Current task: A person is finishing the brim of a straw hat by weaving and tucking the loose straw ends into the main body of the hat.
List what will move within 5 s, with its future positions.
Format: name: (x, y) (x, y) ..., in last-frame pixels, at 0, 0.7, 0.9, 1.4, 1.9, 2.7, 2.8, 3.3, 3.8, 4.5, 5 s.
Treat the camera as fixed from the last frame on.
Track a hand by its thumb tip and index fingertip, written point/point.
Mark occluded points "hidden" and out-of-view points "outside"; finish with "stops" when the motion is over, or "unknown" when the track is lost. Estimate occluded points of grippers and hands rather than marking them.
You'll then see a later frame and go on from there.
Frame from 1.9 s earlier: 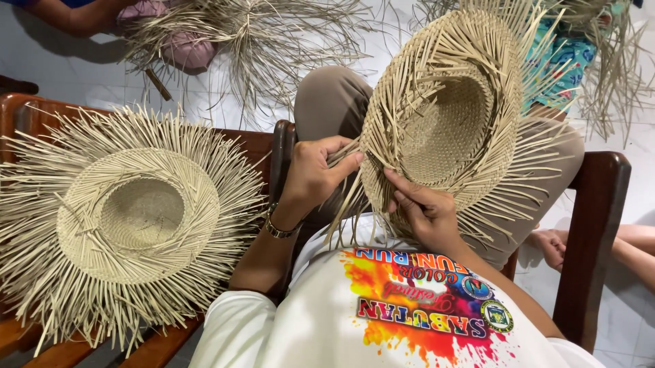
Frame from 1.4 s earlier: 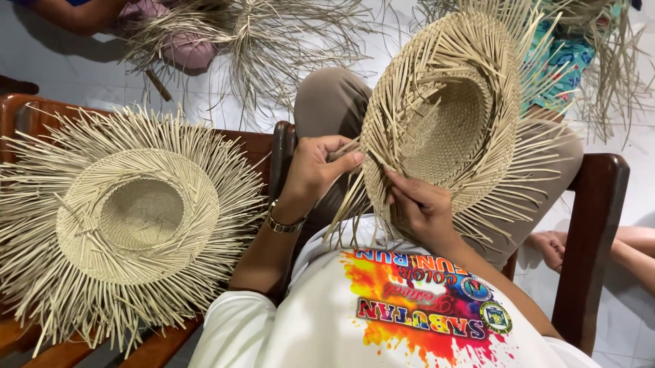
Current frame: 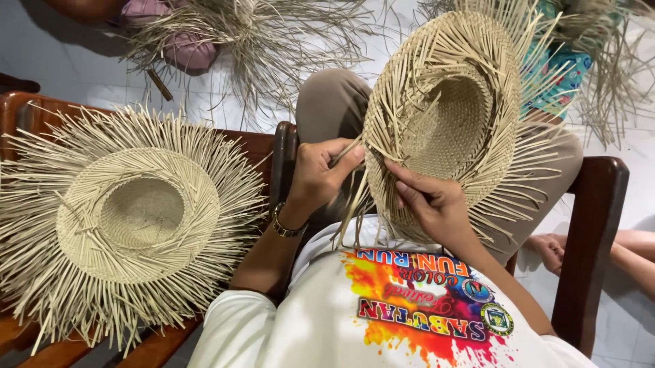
left hand: (358, 151)/(368, 152) (355, 153)/(362, 159) (355, 152)/(363, 158) (355, 153)/(364, 163) (353, 151)/(359, 163) outside/(313, 354) outside/(334, 354) outside (333, 113)/(350, 124) (350, 145)/(347, 145) (365, 134)/(363, 131)
right hand: (399, 185)/(387, 163) (401, 187)/(389, 168) (397, 187)/(386, 166) (398, 179)/(387, 165) (395, 177)/(380, 161) (391, 167)/(384, 148) (391, 169)/(387, 149) (390, 169)/(383, 153) stops

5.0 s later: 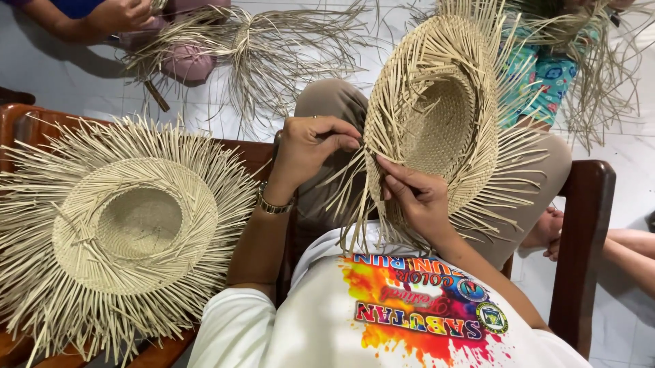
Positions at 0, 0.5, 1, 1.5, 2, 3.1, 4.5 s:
thin metal weaving needle: (372, 152) (373, 153) (372, 151) (372, 151) (373, 151) (372, 151) (393, 172)
left hand: (361, 141)/(360, 139) (365, 140)/(361, 139) (365, 139)/(363, 138) (361, 135)/(348, 107) (365, 148)/(368, 143) (362, 150)/(358, 144) (367, 149)/(370, 140)
right hand: (385, 178)/(378, 162) (385, 178)/(377, 162) (385, 177)/(378, 161) (385, 177)/(378, 159) (380, 177)/(375, 157) (380, 177)/(378, 156) (407, 195)/(401, 179)

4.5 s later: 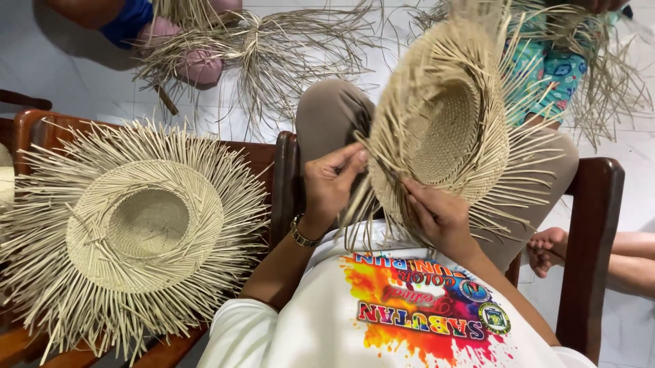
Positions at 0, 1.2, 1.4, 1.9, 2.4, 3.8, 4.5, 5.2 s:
woven straw hat with fringed brim: (439, 125) (440, 124) (442, 123) (440, 127) (432, 135) (448, 139) (443, 131) (444, 129)
thin metal weaving needle: (393, 174) (409, 191) (411, 190) (430, 172) (448, 156) (400, 164) (387, 160) (388, 157)
left hand: (366, 151)/(368, 142) (364, 143)/(367, 139) (368, 143)/(375, 142) (373, 145)/(375, 145) (360, 125)/(363, 125) (371, 150)/(374, 141) (367, 147)/(372, 141) (365, 150)/(371, 148)
right hand: (407, 196)/(401, 181) (422, 207)/(414, 195) (421, 207)/(415, 194) (430, 197)/(434, 179) (457, 187)/(455, 193) (413, 195)/(405, 172) (408, 189)/(391, 169) (403, 182)/(395, 166)

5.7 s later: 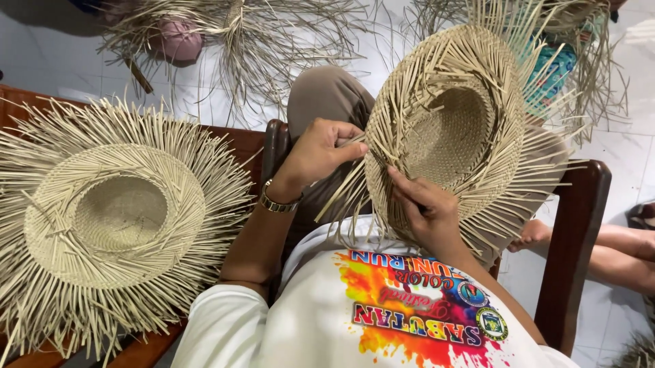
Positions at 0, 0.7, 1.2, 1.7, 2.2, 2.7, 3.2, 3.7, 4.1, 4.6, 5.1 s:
left hand: (362, 151)/(367, 147) (365, 151)/(372, 147) (372, 152)/(374, 150) (367, 153)/(370, 152) (373, 152)/(374, 152) (369, 154)/(374, 154) (367, 151)/(375, 148) (370, 148)/(378, 153) (366, 149)/(375, 156) (366, 150)/(370, 162) (348, 124)/(367, 133)
right hand: (396, 191)/(391, 173) (400, 187)/(392, 171) (396, 189)/(391, 170) (401, 189)/(394, 174) (408, 185)/(398, 170) (406, 186)/(394, 171) (408, 189)/(395, 171) (400, 184)/(391, 170) (403, 183)/(394, 171) (408, 178)/(392, 165) (393, 170)/(389, 155)

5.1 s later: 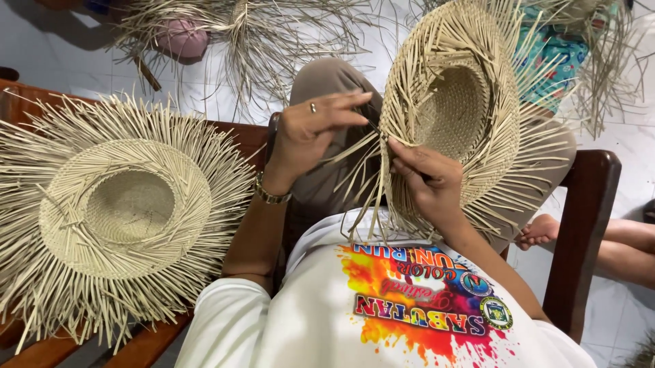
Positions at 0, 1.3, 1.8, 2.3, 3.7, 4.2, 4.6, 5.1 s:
thin metal weaving needle: (384, 136) (382, 137) (379, 138) (379, 135) (391, 152) (399, 162) (410, 171) (418, 179)
left hand: (347, 113)/(366, 121) (361, 131)/(361, 125) (366, 125)/(365, 121) (362, 140)/(363, 136) (376, 135)/(377, 132) (365, 128)/(367, 119) (367, 127)/(365, 113) (368, 123)/(366, 110)
right hand: (394, 159)/(389, 144) (391, 161)/(389, 145) (389, 162)/(386, 146) (389, 160)/(385, 143) (416, 179)/(401, 161) (418, 192)/(409, 175) (429, 197)/(418, 180) (440, 201)/(428, 185)

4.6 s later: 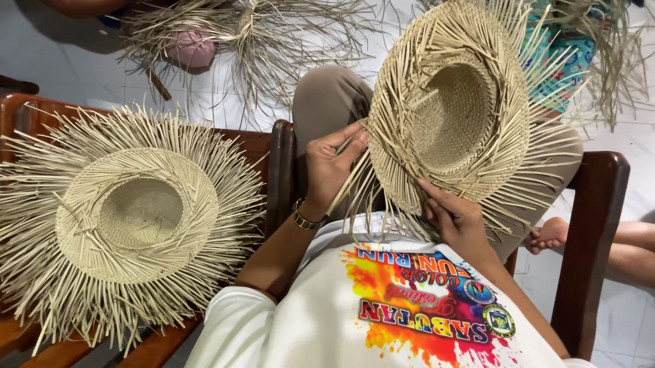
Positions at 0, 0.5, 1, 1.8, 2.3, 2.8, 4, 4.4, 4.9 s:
thin metal weaving needle: (411, 175) (420, 182) (420, 182) (428, 184) (402, 158) (391, 152) (384, 149) stops
left hand: (367, 132)/(365, 118) (368, 128)/(366, 115) (378, 126)/(379, 119) (377, 138)/(379, 135) (378, 145)/(382, 144) stops
right hand: (431, 200)/(420, 184) (442, 204)/(430, 188) (440, 204)/(429, 188) (438, 198)/(437, 178) (421, 181)/(407, 165) (414, 178)/(398, 161) (395, 174)/(394, 156) stops

